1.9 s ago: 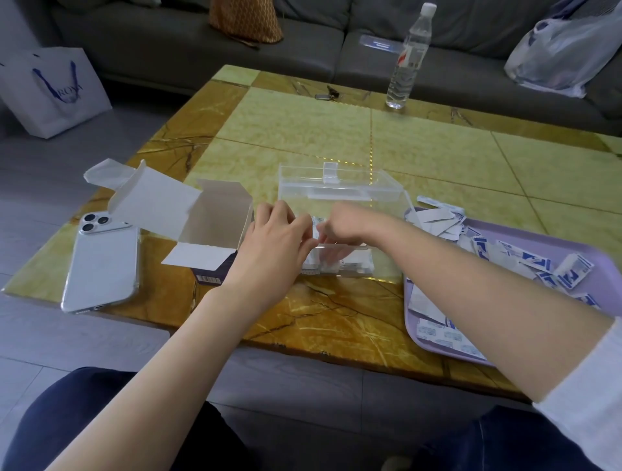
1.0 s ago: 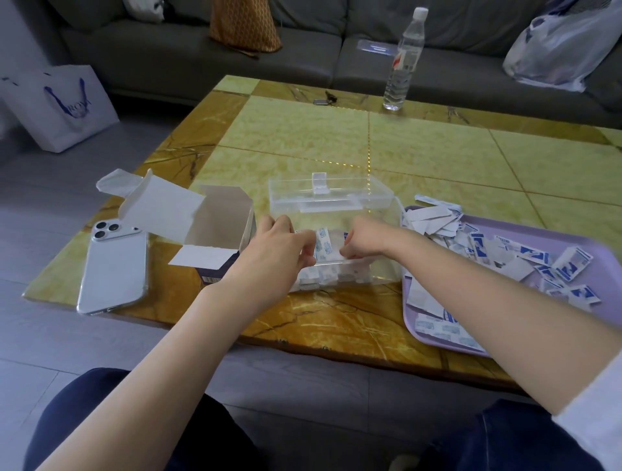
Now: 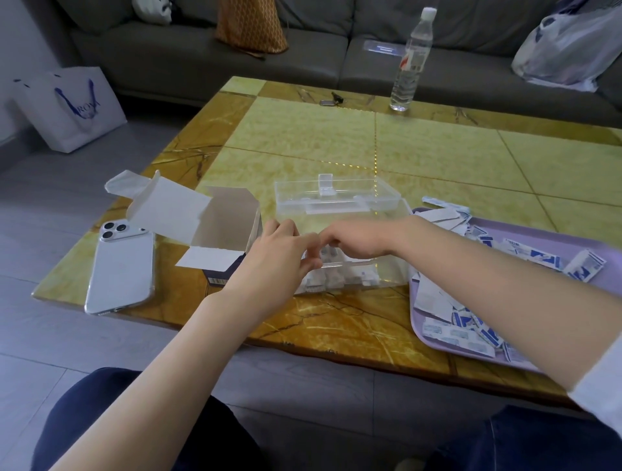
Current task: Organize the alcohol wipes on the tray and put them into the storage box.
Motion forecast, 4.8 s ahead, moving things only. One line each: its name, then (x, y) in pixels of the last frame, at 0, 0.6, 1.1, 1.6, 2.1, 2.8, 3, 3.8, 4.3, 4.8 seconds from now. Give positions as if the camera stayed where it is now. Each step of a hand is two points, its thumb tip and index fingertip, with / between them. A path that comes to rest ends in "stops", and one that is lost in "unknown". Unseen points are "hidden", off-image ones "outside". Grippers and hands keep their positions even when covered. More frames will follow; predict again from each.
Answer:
small stack of white alcohol wipes: (332, 253) (347, 247) (352, 247) (348, 246) (357, 246) (358, 248) stops
left hand: (325, 250)/(320, 246) (325, 250)/(318, 249) (325, 249)/(318, 248) (325, 249)/(317, 248) (324, 249)/(317, 248) (324, 249)/(316, 248) (324, 249)/(317, 249) (440, 307)/(450, 282) (455, 314)/(451, 295) (455, 311)/(452, 293)
right hand: (346, 237)/(310, 256) (370, 252)/(376, 246) (376, 255)/(377, 262) (363, 244)/(367, 253) (385, 244)/(384, 252) (374, 239)/(378, 255) (374, 231)/(377, 244) (448, 300)/(475, 263) (465, 289)/(471, 253) (465, 261)/(455, 249)

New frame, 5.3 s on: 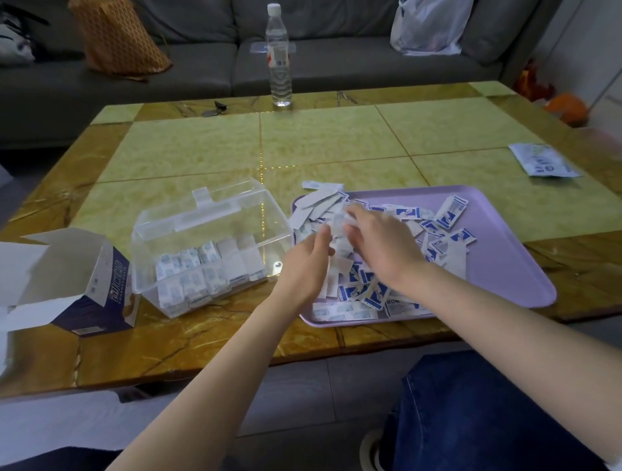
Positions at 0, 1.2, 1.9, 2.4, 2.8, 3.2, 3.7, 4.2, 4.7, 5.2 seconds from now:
stack of pale alcohol wipe packets: (336, 233) (337, 260) (335, 263) (334, 268) (331, 264) (331, 269) (328, 252) (254, 206) (204, 225) (227, 211)
left hand: (325, 222)/(338, 242) (320, 263)/(330, 253) (321, 276)/(323, 268) (325, 278)/(325, 264) (302, 271)/(309, 267) (331, 286)/(324, 250) (314, 251)/(317, 252) (241, 197)/(243, 198) (207, 223)/(221, 214) (226, 251)/(227, 236)
right hand: (347, 221)/(341, 209) (347, 255)/(332, 245) (348, 258)/(331, 245) (355, 265)/(333, 258) (355, 259)/(337, 255) (350, 265)/(332, 257) (335, 251)/(332, 250) (279, 203)/(273, 203) (247, 237)/(230, 234) (236, 200)/(246, 196)

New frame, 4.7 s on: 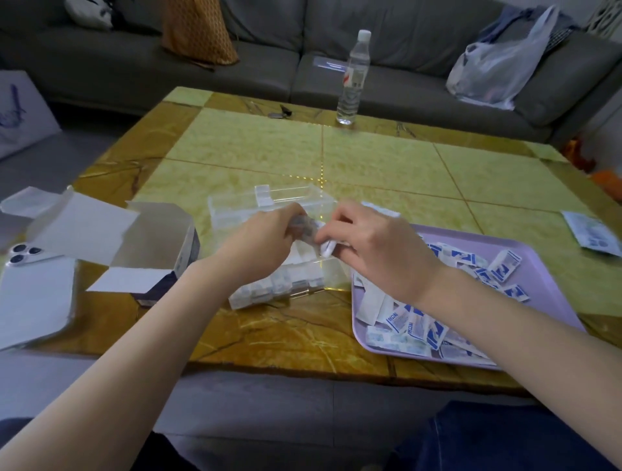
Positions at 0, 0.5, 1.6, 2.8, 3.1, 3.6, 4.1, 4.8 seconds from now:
stack of pale alcohol wipe packets: (311, 232) (328, 221) (318, 265) (328, 270) (331, 271) (334, 271) (327, 261) (327, 261)
left hand: (292, 226)/(304, 220) (306, 257)/(305, 243) (300, 266)/(304, 263) stops
right hand: (335, 250)/(322, 244) (324, 210)/(330, 208) (323, 270)/(324, 266) (323, 277)/(333, 275) (328, 263)/(326, 264) (325, 246)/(323, 260) (323, 244)/(321, 251) (323, 208)/(322, 221)

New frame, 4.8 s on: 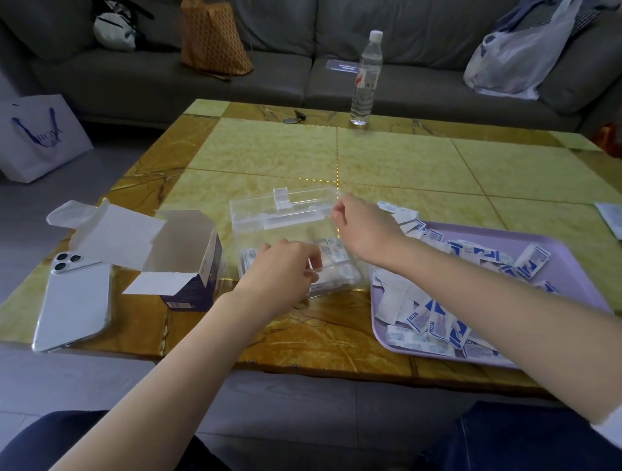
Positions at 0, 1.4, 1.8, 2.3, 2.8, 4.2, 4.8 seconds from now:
stack of blue-printed alcohol wipe packets: hidden (441, 307) (440, 284) (427, 296) (439, 273) stops
left hand: (317, 265)/(322, 260) (445, 334)/(421, 315) (434, 281)/(426, 278) (418, 298)/(408, 286) (435, 264)/(427, 261) (419, 280)/(410, 287) (426, 287)/(416, 289)
right hand: (339, 209)/(339, 222) (458, 320)/(438, 273) (452, 287)/(442, 257) (444, 295)/(429, 278) (452, 273)/(440, 262) (452, 278)/(454, 271) (439, 277)/(437, 266)

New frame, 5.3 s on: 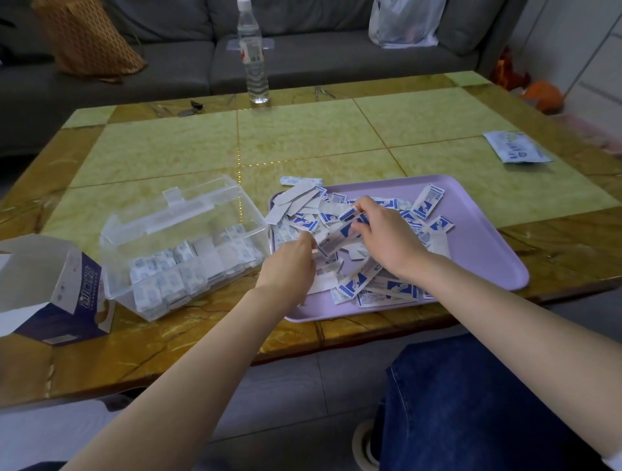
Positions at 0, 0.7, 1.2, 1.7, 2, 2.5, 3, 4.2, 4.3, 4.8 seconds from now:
stack of blue-printed alcohol wipe packets: (336, 233) (326, 246) (326, 261) (317, 266) (317, 262) (318, 263) (305, 248) (139, 255) (131, 265) (128, 275)
left hand: (307, 251)/(311, 244) (326, 247)/(322, 224) (309, 249)/(305, 256) (301, 268)/(305, 269) (305, 262)/(302, 272) (303, 273)/(303, 259) (299, 236)/(300, 240) (100, 262)/(107, 243) (101, 263)/(106, 251) (105, 265)/(112, 254)
right hand: (353, 218)/(352, 212) (340, 253)/(322, 232) (334, 259)/(332, 253) (339, 268)/(320, 255) (339, 263)/(320, 248) (337, 264)/(319, 254) (319, 252)/(310, 247) (151, 252)/(170, 255) (143, 268)/(160, 266) (151, 274)/(157, 274)

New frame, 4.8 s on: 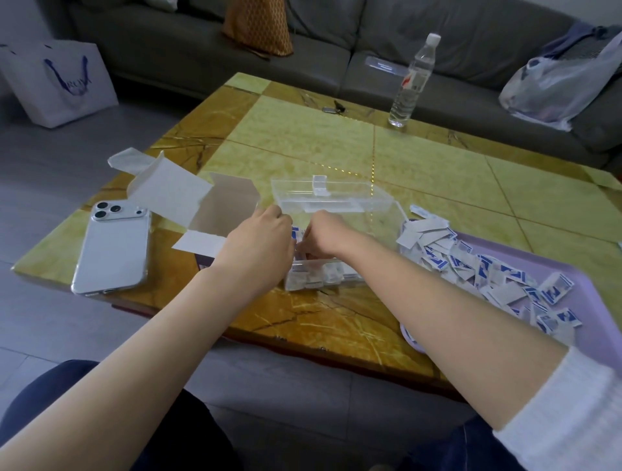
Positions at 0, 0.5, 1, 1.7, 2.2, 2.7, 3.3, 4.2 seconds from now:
right hand: (297, 247)/(309, 251) (301, 233)/(304, 244) (315, 232)/(321, 248) (342, 218)/(333, 225) (341, 232)/(331, 236) (339, 238)/(333, 245) (338, 273)/(356, 274) (325, 245)/(343, 266)

